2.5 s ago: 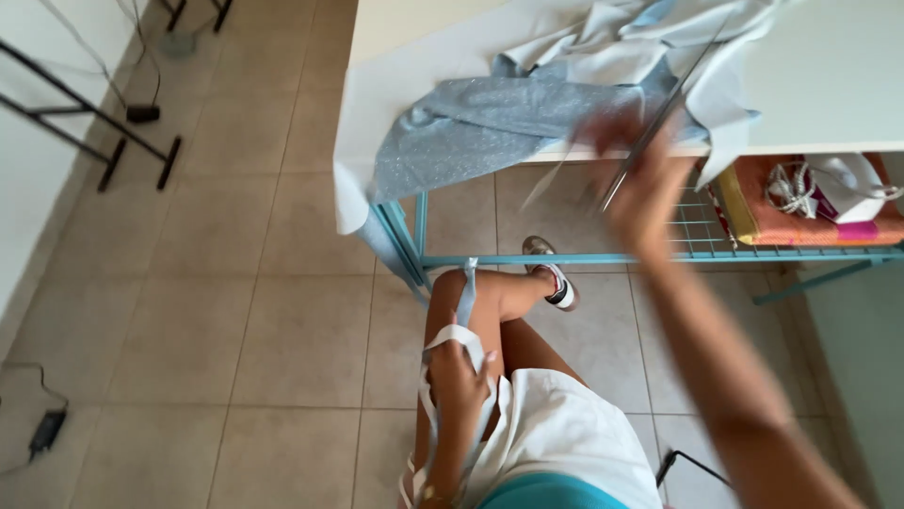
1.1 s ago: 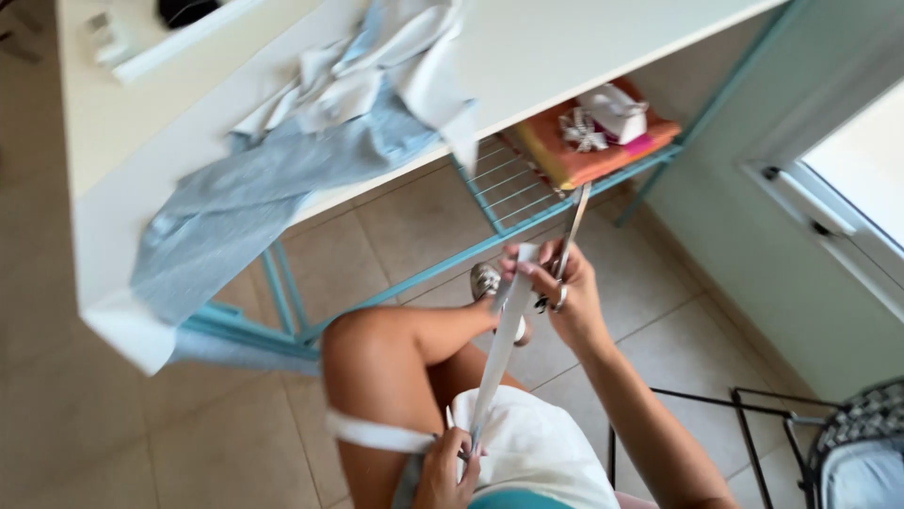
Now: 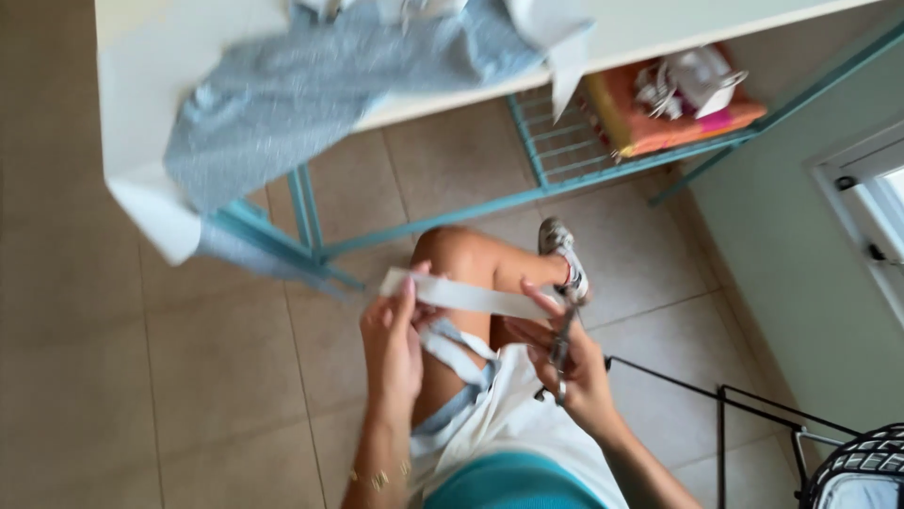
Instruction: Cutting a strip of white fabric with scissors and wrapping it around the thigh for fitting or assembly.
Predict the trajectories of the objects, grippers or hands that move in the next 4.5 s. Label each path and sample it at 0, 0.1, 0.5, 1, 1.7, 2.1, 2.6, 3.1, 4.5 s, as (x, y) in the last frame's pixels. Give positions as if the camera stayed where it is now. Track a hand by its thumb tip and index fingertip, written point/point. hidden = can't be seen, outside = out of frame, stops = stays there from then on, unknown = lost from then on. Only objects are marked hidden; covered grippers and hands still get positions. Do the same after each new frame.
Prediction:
metal scissors: (564, 344) (533, 350) (526, 353) (464, 298) (491, 292) (516, 304) (515, 336) (504, 388) (489, 381)
white fabric strip: (463, 297) (448, 300) (424, 305) (413, 291) (425, 320) (436, 306) (444, 317) (439, 311) (422, 316)
left hand: (411, 285)/(427, 268) (400, 276)/(417, 264) (387, 245)/(403, 241) (404, 268)/(406, 239) (407, 300)/(404, 286) (440, 328)/(439, 325) (456, 335)/(445, 305) (458, 338)/(432, 296) (441, 348)/(410, 298)
right hand: (530, 347)/(532, 289) (506, 352)/(502, 304) (497, 351)/(498, 330) (425, 321)/(460, 313) (454, 320)/(481, 310) (470, 330)/(507, 322) (474, 378)/(498, 357) (500, 433)/(487, 401) (485, 432)/(470, 412)

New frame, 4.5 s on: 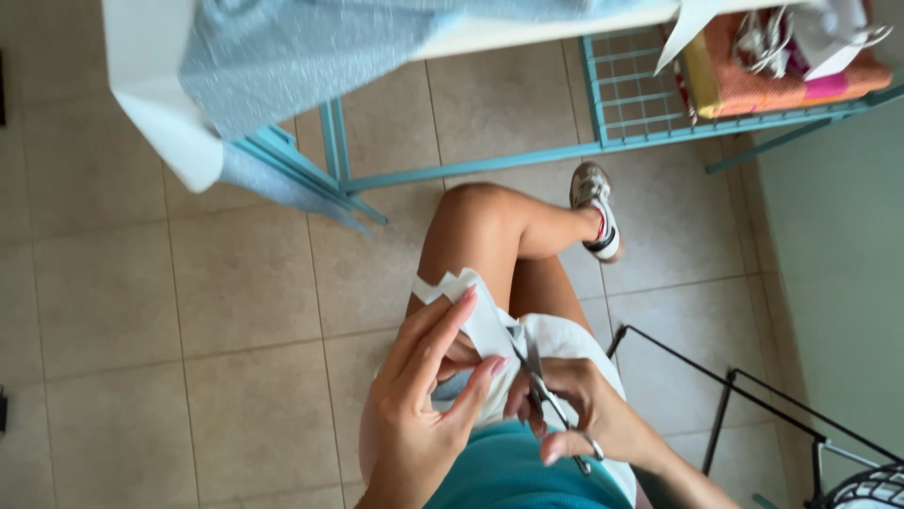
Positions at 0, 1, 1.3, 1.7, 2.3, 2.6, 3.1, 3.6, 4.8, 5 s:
white fabric strip: (483, 318) (492, 337) (485, 332) (493, 336) (488, 341) (488, 342) (488, 345) (489, 348) (496, 341) (495, 341)
left hand: (499, 357)/(473, 297) (508, 372)/(482, 326) (502, 369)/(475, 313) (506, 374)/(478, 312) (504, 373)/(475, 326) (503, 372)/(473, 330) (501, 372)/(476, 333) (505, 378)/(479, 336) (515, 387)/(496, 345) (515, 386)/(496, 344)
right hand: (540, 461)/(514, 415) (539, 479)/(517, 427) (568, 462)/(528, 437) (551, 485)/(516, 424) (530, 481)/(525, 420) (529, 479)/(522, 424) (524, 477)/(524, 431) (531, 489)/(517, 427) (531, 479)/(521, 418) (521, 473)/(520, 419)

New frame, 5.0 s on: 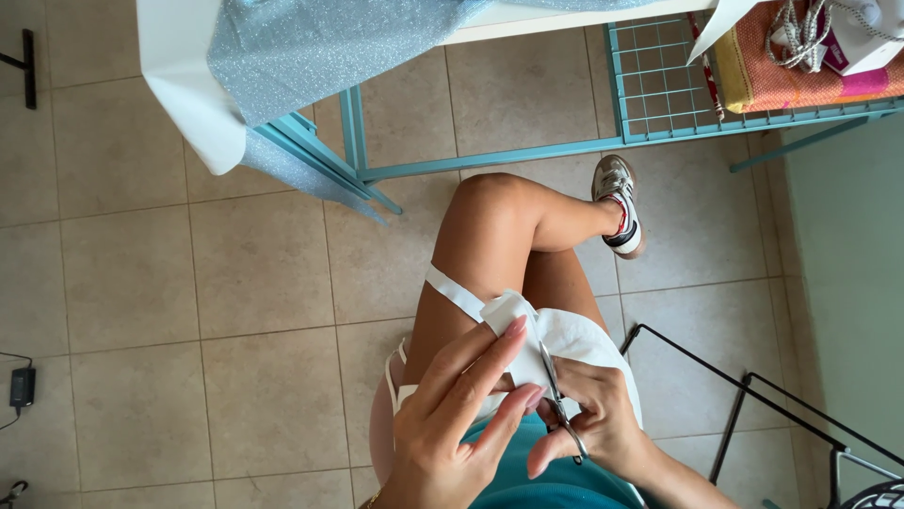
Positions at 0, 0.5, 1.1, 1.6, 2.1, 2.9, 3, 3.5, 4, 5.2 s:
white fabric strip: (516, 332) (518, 335) (519, 334) (522, 332) (525, 329) (505, 318) (504, 318) (508, 324) (510, 325) (521, 331)
left hand: (534, 378)/(517, 335) (536, 380)/(519, 336) (536, 382)/(520, 342) (544, 390)/(530, 346) (547, 390)/(534, 349) (523, 360)/(522, 323) (525, 361)/(519, 323) (536, 377)/(526, 331) (537, 382)/(529, 334) (542, 382)/(542, 345)

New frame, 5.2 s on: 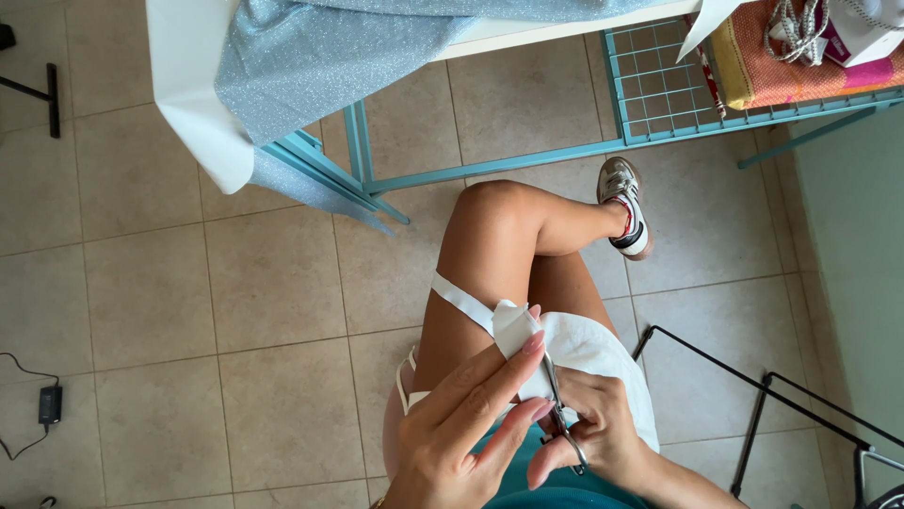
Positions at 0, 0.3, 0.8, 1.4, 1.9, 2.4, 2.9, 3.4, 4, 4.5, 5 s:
left hand: (539, 382)/(535, 345) (541, 387)/(533, 344) (545, 391)/(538, 350) (539, 388)/(532, 351) (537, 386)/(541, 352) (532, 384)/(539, 349) (542, 391)/(544, 354) stops

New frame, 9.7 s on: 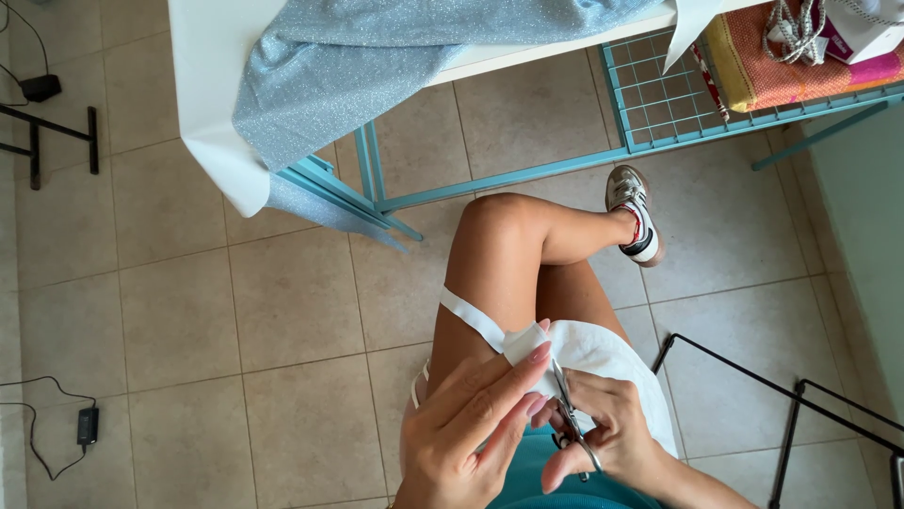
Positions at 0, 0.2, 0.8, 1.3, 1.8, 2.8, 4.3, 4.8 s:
white fabric strip: (524, 344) (523, 344) (522, 344) (525, 344) (525, 345) (525, 345) (511, 327) (518, 334)

